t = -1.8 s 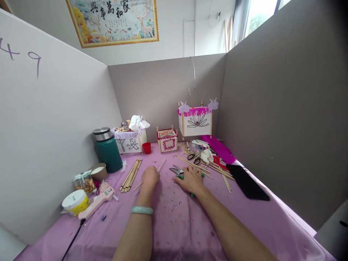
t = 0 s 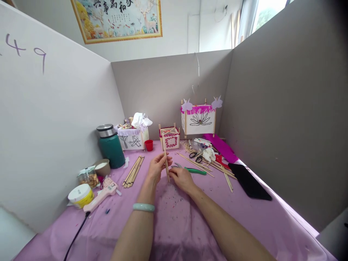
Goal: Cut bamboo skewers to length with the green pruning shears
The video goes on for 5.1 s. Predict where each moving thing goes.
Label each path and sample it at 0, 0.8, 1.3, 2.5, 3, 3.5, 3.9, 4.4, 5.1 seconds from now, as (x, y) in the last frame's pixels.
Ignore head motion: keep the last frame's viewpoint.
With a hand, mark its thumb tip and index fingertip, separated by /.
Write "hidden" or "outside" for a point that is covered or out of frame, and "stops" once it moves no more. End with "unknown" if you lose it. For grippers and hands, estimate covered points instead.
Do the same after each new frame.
small bunch of bamboo skewers: (166, 163) (168, 163) (167, 163) (171, 158) (169, 162) stops
right hand: (170, 173)/(168, 176) (170, 175)/(168, 177) (170, 175)/(168, 177) (173, 167)/(169, 169) (171, 170)/(168, 174) stops

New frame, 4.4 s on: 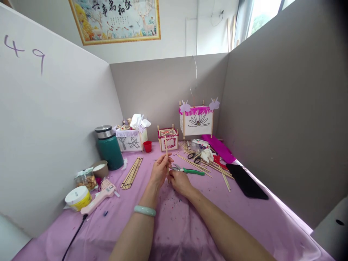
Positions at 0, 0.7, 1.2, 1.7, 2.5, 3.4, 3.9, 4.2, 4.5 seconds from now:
green pruning shears: (186, 170) (186, 170) (186, 170) (186, 170) (186, 163) (182, 160) stops
left hand: (168, 156)/(171, 154) (168, 156)/(170, 154) (170, 157)/(172, 156) (170, 157)/(172, 156) (169, 157)/(172, 157) (171, 158)/(173, 159) (171, 158)/(172, 161) stops
right hand: (168, 176)/(168, 179) (170, 175)/(169, 176) (169, 177)/(169, 178) (168, 177)/(168, 178) (184, 168)/(184, 162) (187, 167)/(186, 160) (186, 168)/(184, 160) (186, 168)/(185, 161) (189, 168)/(185, 162)

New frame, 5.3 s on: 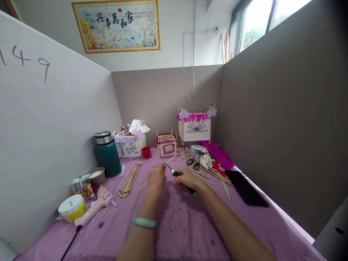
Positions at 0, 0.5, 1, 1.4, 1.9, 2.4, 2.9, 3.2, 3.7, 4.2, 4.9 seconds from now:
left hand: (164, 167)/(165, 168) (165, 168)/(166, 174) (165, 168)/(165, 171) (164, 167)/(165, 171) (166, 168)/(166, 173) (165, 167)/(165, 169) (167, 168)/(166, 172) (165, 169)/(166, 172) (164, 169)/(164, 175) stops

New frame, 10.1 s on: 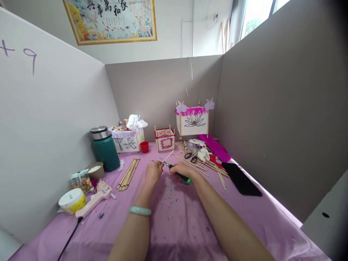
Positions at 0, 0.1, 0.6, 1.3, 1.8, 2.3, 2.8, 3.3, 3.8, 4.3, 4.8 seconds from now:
green pruning shears: (172, 168) (172, 168) (174, 170) (179, 167) (176, 164) (182, 159) (171, 162) stops
small bunch of bamboo skewers: (160, 164) (160, 164) (160, 166) (159, 162) (154, 162) (153, 166) (157, 166) (154, 161) stops
left hand: (163, 163)/(164, 167) (162, 163)/(164, 168) (162, 165)/(164, 168) (161, 161)/(162, 164) (161, 157)/(162, 160) (154, 152)/(158, 151) (159, 154)/(162, 156) stops
right hand: (171, 174)/(172, 174) (171, 175)/(172, 174) (173, 177)/(173, 176) (173, 171)/(175, 172) (178, 165)/(172, 167) (184, 156)/(178, 159) (172, 171)/(168, 158) stops

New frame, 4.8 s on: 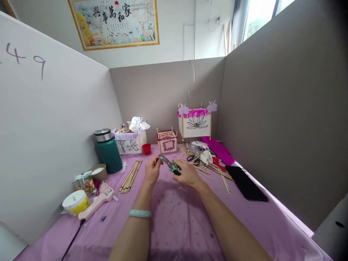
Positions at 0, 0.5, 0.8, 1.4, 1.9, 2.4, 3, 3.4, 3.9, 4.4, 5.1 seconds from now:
green pruning shears: (173, 166) (173, 166) (173, 167) (173, 166) (182, 174) (185, 172) stops
small bunch of bamboo skewers: (156, 163) (156, 163) (156, 163) (156, 163) (159, 170) (165, 168) stops
left hand: (162, 159)/(163, 158) (162, 159)/(163, 158) (162, 159)/(163, 159) (162, 159)/(163, 159) (162, 156)/(162, 160) (166, 158)/(167, 159) stops
right hand: (175, 175)/(171, 162) (175, 175)/(171, 161) (176, 175)/(171, 162) (175, 174)/(172, 166) (172, 175)/(179, 169) (166, 175)/(166, 178) stops

